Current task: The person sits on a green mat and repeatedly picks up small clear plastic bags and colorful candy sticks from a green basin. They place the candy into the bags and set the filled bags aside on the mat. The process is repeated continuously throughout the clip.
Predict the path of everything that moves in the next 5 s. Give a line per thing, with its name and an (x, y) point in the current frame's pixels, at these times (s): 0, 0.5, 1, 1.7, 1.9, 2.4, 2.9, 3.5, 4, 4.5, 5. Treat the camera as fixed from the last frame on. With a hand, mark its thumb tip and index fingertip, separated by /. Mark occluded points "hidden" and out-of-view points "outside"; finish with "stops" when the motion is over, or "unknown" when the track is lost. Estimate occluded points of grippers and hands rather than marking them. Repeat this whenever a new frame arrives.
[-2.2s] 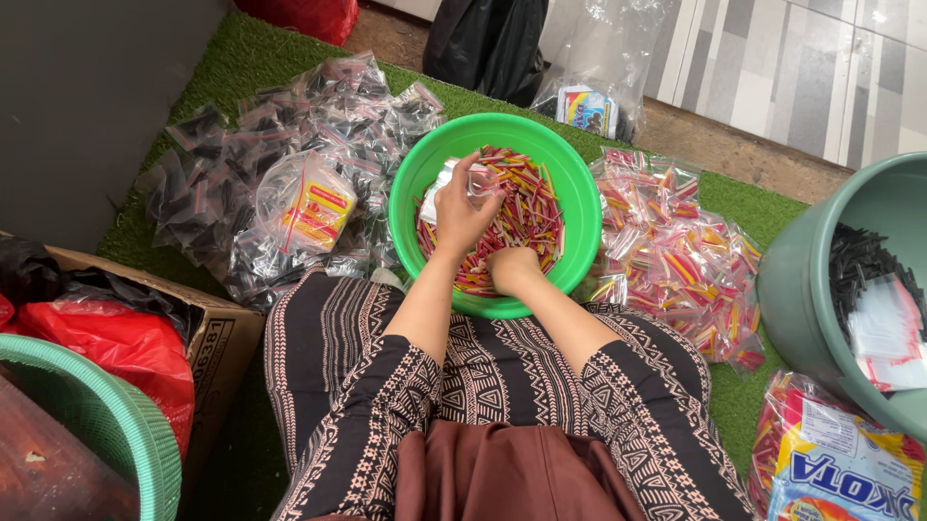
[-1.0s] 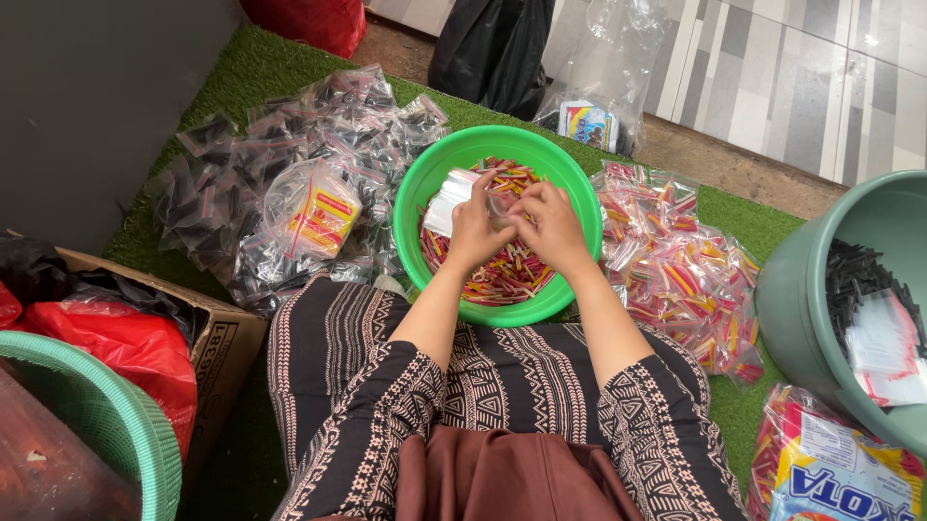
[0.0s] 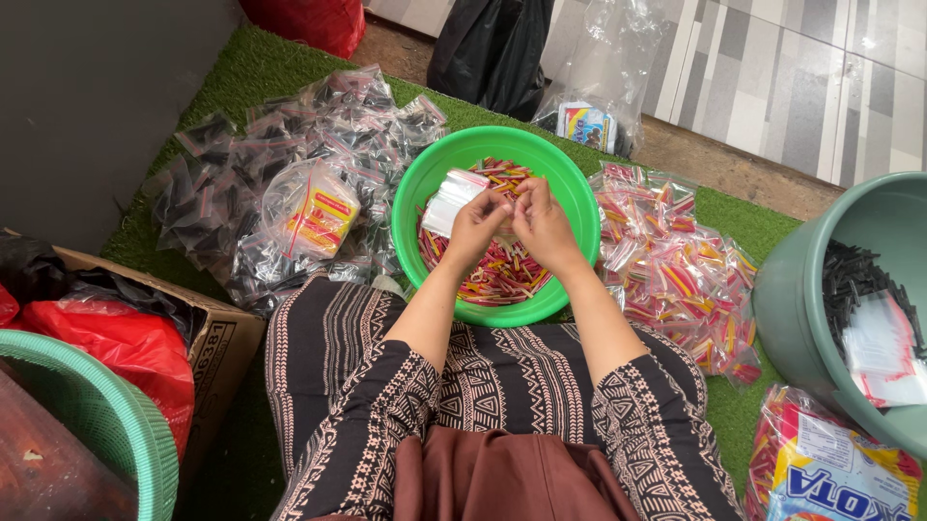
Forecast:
small clear zip bag: (510, 221) (566, 200) (658, 216) hidden hidden hidden hidden hidden hidden hidden hidden
small clear zip bag: hidden (460, 188) (460, 193) (507, 217) (507, 216) (528, 213) (518, 218) (530, 205) (484, 201) (477, 161) (460, 200)
left hand: (506, 206)/(506, 206) (477, 215)/(474, 209) (453, 216)/(451, 214) (498, 203)/(486, 205) (488, 206)/(478, 196) (521, 221)/(513, 233) (516, 221)/(507, 230) (526, 236)/(523, 222) (498, 200)/(490, 190) (489, 168)/(477, 144) (474, 211)/(460, 185)
right hand: (517, 213)/(523, 191) (582, 193)/(578, 187) (659, 229)/(666, 207) (517, 225)/(511, 227) (521, 225)/(524, 228) (518, 234)/(519, 233) (529, 211)/(533, 217) (533, 220)/(535, 198) (518, 218)/(519, 212) (451, 279)/(457, 268) (511, 234)/(506, 229)

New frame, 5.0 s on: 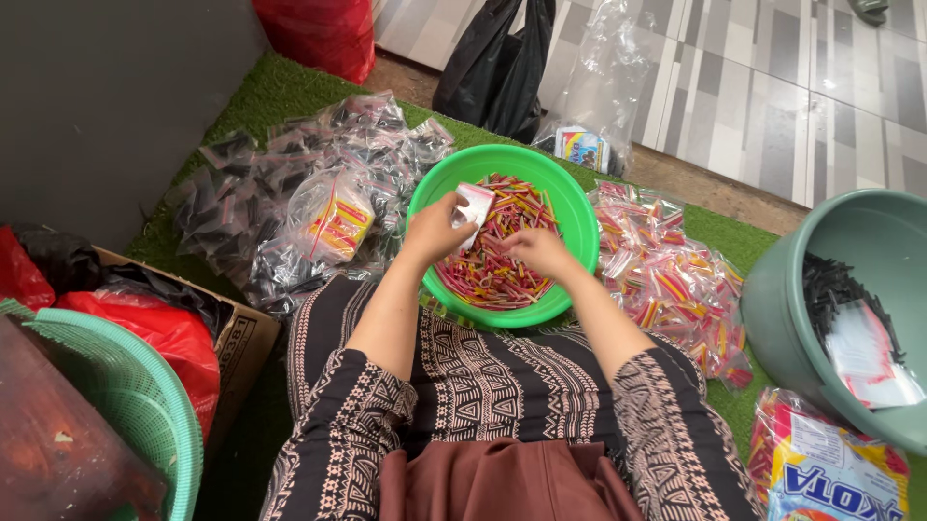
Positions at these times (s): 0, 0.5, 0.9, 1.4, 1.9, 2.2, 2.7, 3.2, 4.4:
small clear zip bag: (463, 217) (509, 240) (505, 232) (502, 231) (502, 238) (509, 245) (500, 230) (495, 230) (487, 219)
pinch of colorful candy sticks: (505, 246) (520, 227) hidden hidden hidden hidden hidden hidden hidden
pinch of colorful candy sticks: hidden hidden hidden (515, 261) (540, 233) (514, 240) hidden hidden hidden
left hand: (477, 227)/(464, 203) (516, 258)/(513, 222) (514, 251)/(508, 210) (507, 246)/(507, 209) (503, 252)/(505, 218) (512, 264)/(514, 219) (506, 250)/(507, 208) (497, 247)/(498, 204) (507, 233)/(487, 190)
right hand: (510, 251)/(506, 246) (527, 240)/(526, 227) (516, 281)/(519, 262) (511, 266)/(512, 259) (536, 236)/(534, 235) (513, 250)/(513, 239) (512, 263)/(510, 246) (502, 260)/(504, 249) (478, 287)/(482, 264)

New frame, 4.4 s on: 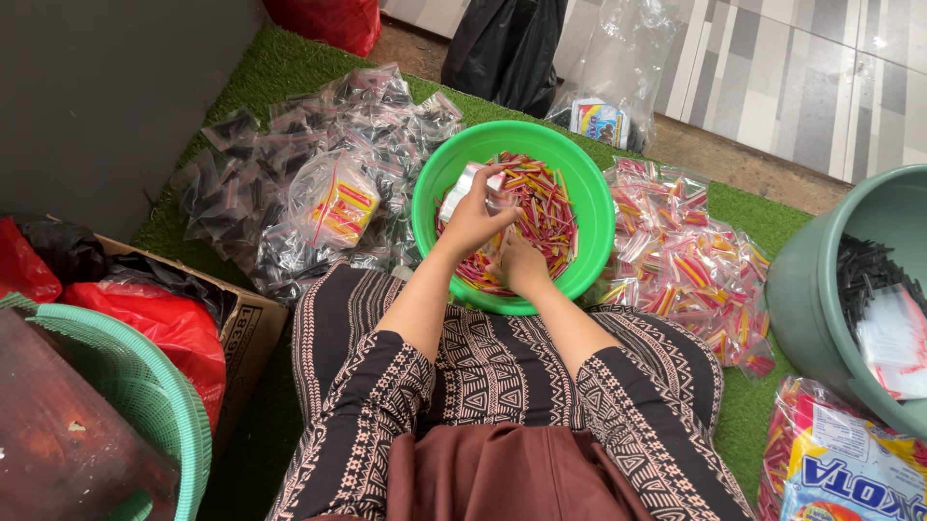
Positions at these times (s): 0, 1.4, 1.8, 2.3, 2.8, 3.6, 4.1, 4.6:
small clear zip bag: (498, 198) (500, 204) (502, 203) (510, 213) (509, 213) (505, 209) (506, 212) (515, 211)
pinch of colorful candy sticks: hidden hidden hidden hidden hidden (539, 222) (542, 209) (519, 207)
left hand: (519, 213)/(499, 167) (516, 223)/(500, 176) (517, 224)/(502, 176) (511, 231)/(511, 187) (516, 234)/(514, 181) (512, 233)/(507, 179) (511, 234)/(507, 180) (526, 233)/(516, 180)
right hand: (489, 266)/(494, 243) (526, 267)/(529, 245) (517, 249)/(526, 248) (533, 223)/(535, 217) (528, 236)/(532, 226) (529, 225)/(537, 225) (555, 210)/(557, 209) (522, 230)/(520, 212)

